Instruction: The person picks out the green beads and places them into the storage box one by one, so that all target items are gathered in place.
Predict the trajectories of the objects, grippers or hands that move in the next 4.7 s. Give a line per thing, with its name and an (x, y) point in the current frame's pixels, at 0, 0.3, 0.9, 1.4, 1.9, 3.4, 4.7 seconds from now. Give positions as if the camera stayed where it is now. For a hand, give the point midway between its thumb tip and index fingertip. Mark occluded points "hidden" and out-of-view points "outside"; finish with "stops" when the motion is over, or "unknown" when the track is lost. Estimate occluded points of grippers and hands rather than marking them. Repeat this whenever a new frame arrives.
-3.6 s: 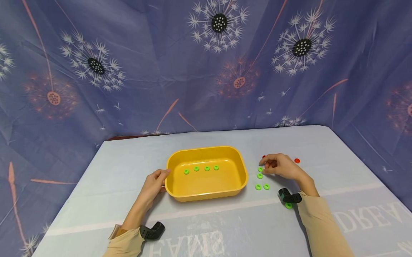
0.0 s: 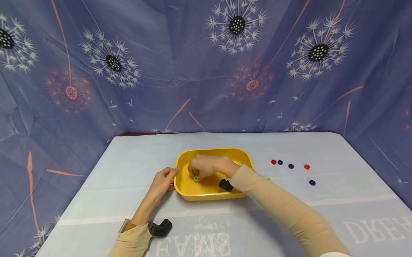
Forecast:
right hand: (196, 181) (198, 181) (198, 180) (204, 167) (245, 164) (272, 183) (271, 182)

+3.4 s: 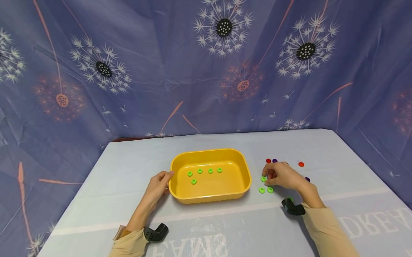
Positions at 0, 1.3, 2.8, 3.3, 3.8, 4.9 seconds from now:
green ring bead: (264, 178) (263, 177) (216, 153) (199, 172) (200, 179) (202, 180)
right hand: (266, 182) (265, 182) (216, 157) (199, 176) (199, 182) (204, 176)

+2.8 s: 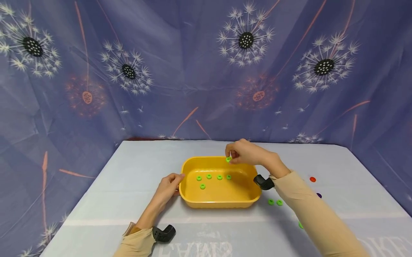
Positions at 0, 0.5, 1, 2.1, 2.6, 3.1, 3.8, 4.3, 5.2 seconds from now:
green ring bead: (229, 159) (211, 176) (210, 183) stops
right hand: (229, 163) (211, 180) (210, 186) (216, 181) (246, 170) (276, 184) (301, 205) (304, 216) (302, 211)

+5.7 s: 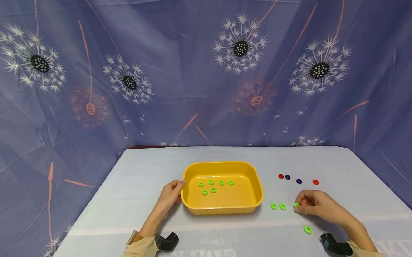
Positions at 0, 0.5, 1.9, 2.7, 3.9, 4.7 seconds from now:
green ring bead: (297, 206) (290, 201) (221, 184) (222, 192) stops
right hand: (299, 209) (292, 204) (223, 189) (223, 196) (225, 185) (261, 190)

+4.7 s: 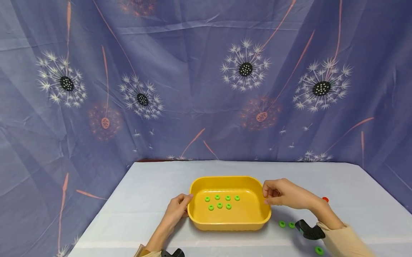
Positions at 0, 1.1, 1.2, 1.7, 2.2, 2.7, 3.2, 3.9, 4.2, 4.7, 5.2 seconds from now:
green ring bead: (319, 251) (319, 251) (319, 251) (319, 251) (318, 246) (316, 244) (311, 236) (275, 200) (250, 188) (229, 194) (231, 199)
right hand: (267, 203) (306, 247) (308, 248) (322, 252) (322, 251) (321, 249) (313, 240) (275, 205) (251, 192) (230, 197) (233, 203)

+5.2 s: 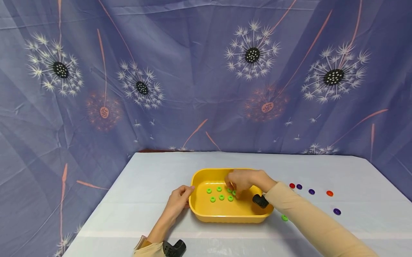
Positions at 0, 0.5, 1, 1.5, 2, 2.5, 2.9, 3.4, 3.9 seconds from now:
right hand: (236, 197) (237, 198) (237, 197) (236, 193) (256, 182) (283, 199) (293, 210) (297, 219) (297, 220)

